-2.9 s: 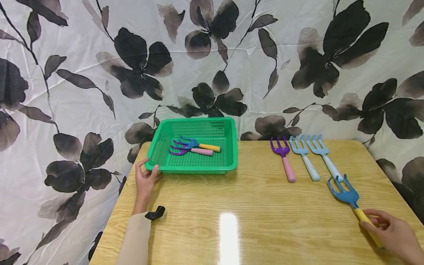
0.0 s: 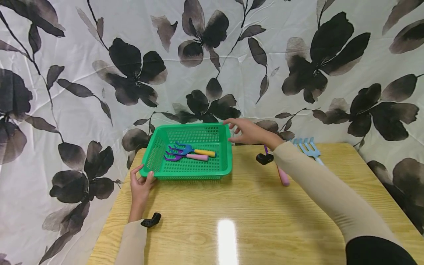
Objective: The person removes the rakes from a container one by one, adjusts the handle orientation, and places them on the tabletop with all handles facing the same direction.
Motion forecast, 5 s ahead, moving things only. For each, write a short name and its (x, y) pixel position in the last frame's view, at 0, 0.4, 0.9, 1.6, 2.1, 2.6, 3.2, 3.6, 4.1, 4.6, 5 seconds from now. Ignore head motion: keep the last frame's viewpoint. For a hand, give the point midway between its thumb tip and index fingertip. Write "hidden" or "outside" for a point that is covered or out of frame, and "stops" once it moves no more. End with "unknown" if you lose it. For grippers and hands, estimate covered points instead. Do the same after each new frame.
blue rake with yellow handle: (193, 151) (193, 151) (193, 151) (194, 150) (194, 150) (194, 151) (194, 142) (201, 134) (216, 130) (246, 136) (275, 148)
right hand: (230, 132) (207, 133) (194, 139) (198, 150) (201, 151) (201, 152) (201, 144) (208, 136) (226, 133) (255, 140) (284, 152)

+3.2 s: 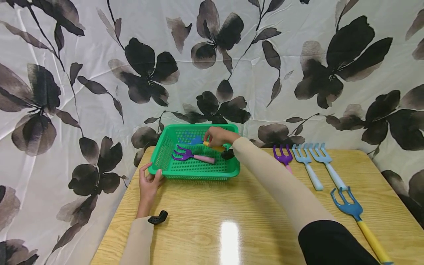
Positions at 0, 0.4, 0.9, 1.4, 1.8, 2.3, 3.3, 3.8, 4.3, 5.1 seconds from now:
blue rake with yellow handle: (203, 143) (211, 136) (226, 132) (256, 140) (285, 153) (318, 179) (334, 219) stops
right hand: (210, 145) (218, 138) (235, 135) (265, 144) (295, 158) (326, 185) (343, 224) (341, 226) (340, 226) (325, 180)

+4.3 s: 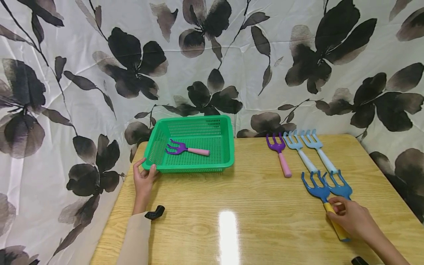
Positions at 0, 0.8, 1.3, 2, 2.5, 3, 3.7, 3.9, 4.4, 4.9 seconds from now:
right hand: (332, 208) (317, 165) (280, 141) (227, 124) (200, 128) (188, 138) (190, 150) (190, 150) (193, 151) (194, 151)

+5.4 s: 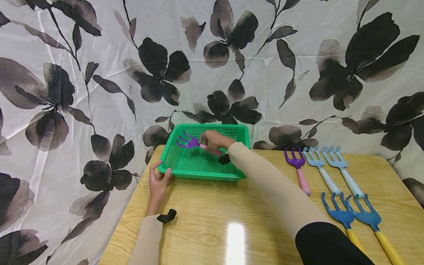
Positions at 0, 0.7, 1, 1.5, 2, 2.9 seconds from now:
purple rake with pink handle: (200, 145) (218, 135) (237, 137) (272, 150) (307, 177) (321, 222)
right hand: (206, 147) (226, 138) (245, 141) (281, 154) (314, 182) (327, 228)

